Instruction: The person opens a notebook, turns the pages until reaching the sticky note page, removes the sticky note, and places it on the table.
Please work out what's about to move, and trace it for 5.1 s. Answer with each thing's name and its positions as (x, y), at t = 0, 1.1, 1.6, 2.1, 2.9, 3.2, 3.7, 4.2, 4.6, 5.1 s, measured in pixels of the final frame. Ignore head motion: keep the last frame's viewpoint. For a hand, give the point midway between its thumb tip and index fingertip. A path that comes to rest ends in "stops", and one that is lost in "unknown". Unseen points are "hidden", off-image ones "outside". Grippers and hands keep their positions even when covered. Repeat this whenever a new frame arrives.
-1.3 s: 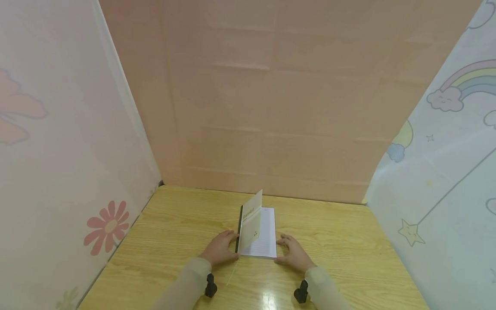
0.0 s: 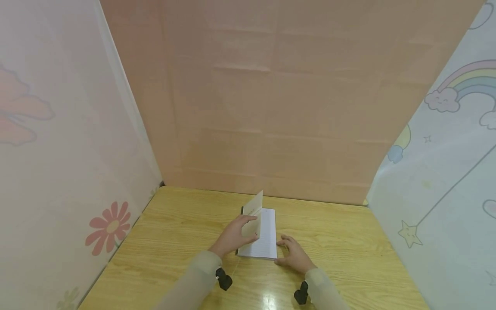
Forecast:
notebook with a cream cover: (257, 231) (257, 231) (257, 231) (249, 229) (242, 229) stops
left hand: (262, 230) (262, 234) (246, 230) (225, 229) (207, 240) (206, 243) (206, 243) (205, 231) (219, 214) (256, 216)

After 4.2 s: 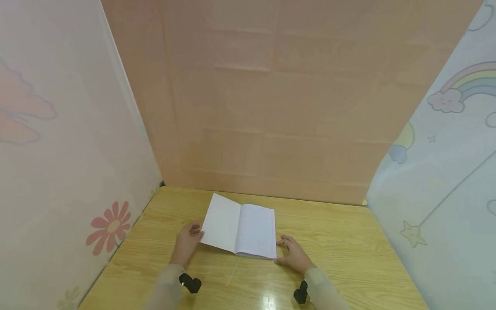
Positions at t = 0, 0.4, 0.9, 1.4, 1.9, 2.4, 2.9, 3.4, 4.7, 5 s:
left hand: (203, 231) (217, 214) (253, 216) (266, 234) (263, 244) (266, 251) (267, 257) (266, 253) (260, 243) (257, 239)

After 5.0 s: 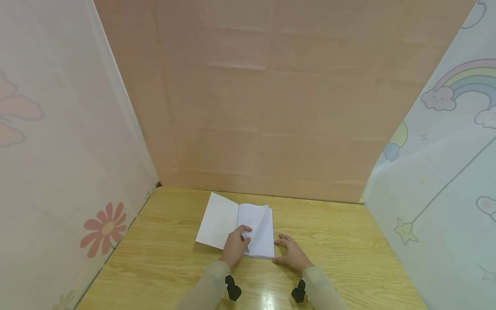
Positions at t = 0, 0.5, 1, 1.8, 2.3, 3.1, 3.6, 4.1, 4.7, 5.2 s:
left hand: (255, 238) (241, 228) (218, 233) (206, 242) (206, 245) (207, 247) (211, 235) (248, 226) (271, 245) (272, 257)

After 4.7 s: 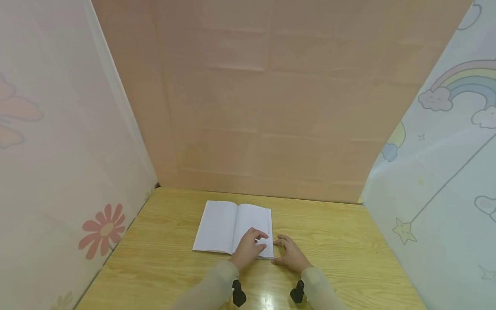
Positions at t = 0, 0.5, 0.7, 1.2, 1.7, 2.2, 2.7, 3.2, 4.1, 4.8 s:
left hand: (271, 245) (271, 257) (271, 259) (270, 258) (267, 247) (266, 254) (260, 243) (247, 230) (219, 231) (202, 241)

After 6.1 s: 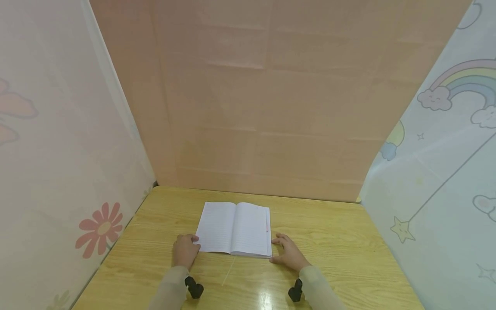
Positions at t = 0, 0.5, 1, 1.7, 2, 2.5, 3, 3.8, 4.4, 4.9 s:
left hand: (199, 247) (205, 237) (238, 231) (267, 248) (267, 253) (264, 256) (264, 254) (262, 251) (258, 242) (256, 242)

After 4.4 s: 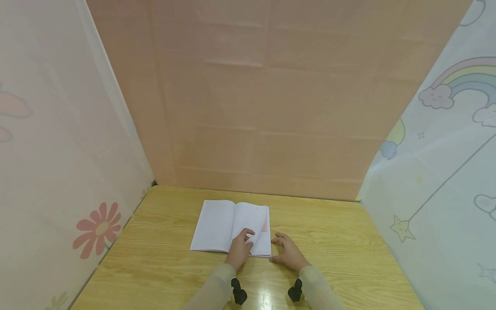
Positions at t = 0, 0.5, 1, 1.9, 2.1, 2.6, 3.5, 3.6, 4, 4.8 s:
left hand: (258, 242) (255, 241) (248, 230) (213, 233) (206, 237) (198, 244) stops

